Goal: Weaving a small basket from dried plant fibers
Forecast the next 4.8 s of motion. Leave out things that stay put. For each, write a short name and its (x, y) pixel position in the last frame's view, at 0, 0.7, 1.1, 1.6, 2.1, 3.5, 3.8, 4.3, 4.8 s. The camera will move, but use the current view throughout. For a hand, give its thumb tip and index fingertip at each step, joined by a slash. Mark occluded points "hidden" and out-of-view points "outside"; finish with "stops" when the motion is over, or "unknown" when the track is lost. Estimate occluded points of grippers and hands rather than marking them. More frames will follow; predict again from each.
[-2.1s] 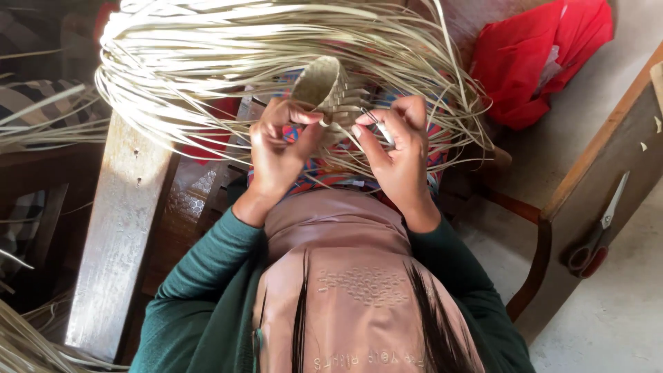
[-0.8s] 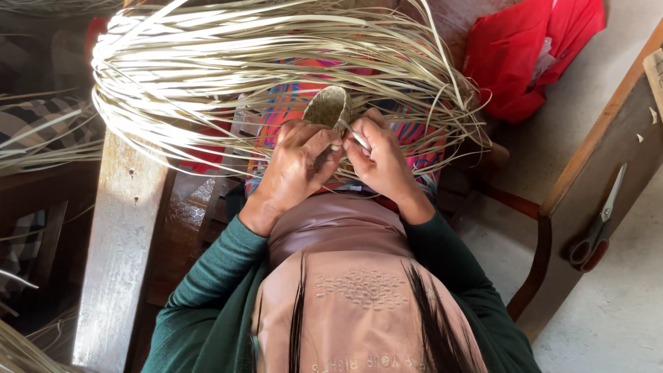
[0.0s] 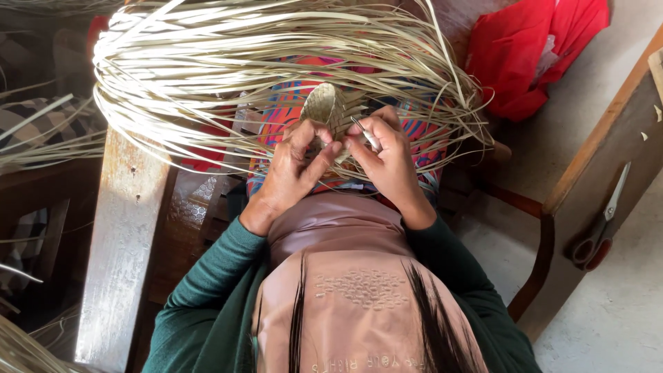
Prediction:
small woven basket: (330, 114) (327, 123) (326, 123) (347, 129) (369, 124) (334, 133) (335, 131) (353, 131) (343, 141)
white-handled weaving awl: (369, 137) (363, 141) (369, 143) (404, 155) (428, 170) (383, 154) (382, 152) hidden hidden
left hand: (338, 146)/(330, 142) (345, 160)/(327, 132) (335, 148)/(326, 144) (356, 174)/(342, 151) (383, 172)/(361, 160) (326, 157)/(325, 154) (327, 160)/(329, 156) (343, 161)/(343, 153) (326, 158)/(332, 158)
right hand: (348, 138)/(352, 133) (347, 141)/(350, 144) (352, 140)/(356, 145) (366, 153)/(377, 139) (378, 159)/(405, 163) (349, 149)/(365, 154) (348, 150)/(363, 153) (383, 162)/(362, 138) (364, 151)/(347, 137)

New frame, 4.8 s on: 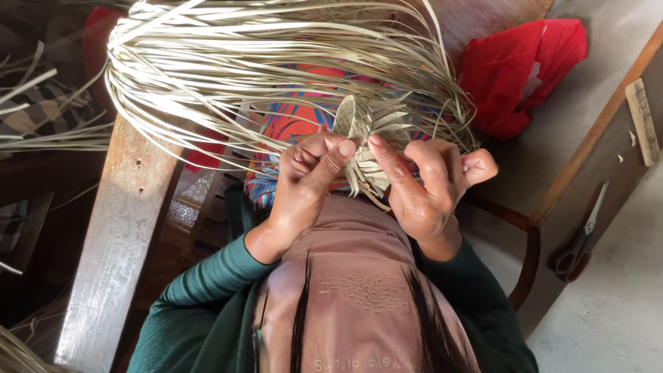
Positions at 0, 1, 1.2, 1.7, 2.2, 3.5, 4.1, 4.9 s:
small woven basket: (366, 138) (365, 142) (365, 143) (359, 131) (362, 131) (359, 132) (358, 137) (357, 126)
white-handled weaving awl: hidden hidden (422, 158) (411, 159) (423, 156) (419, 153) (459, 170) (420, 157)
left hand: (347, 153)/(353, 155) (349, 151)/(351, 164) (350, 153)/(352, 163) (352, 158)/(353, 149) (349, 155)/(351, 151) (342, 155)/(346, 149) (340, 151)/(346, 150) (351, 166)/(350, 161)
right hand: (384, 151)/(372, 134) (380, 156)/(368, 142) (384, 162)/(371, 143) (381, 154)/(366, 131) (382, 149)/(373, 135) (384, 148)/(365, 137) (380, 146)/(366, 139) (384, 161)/(368, 152)

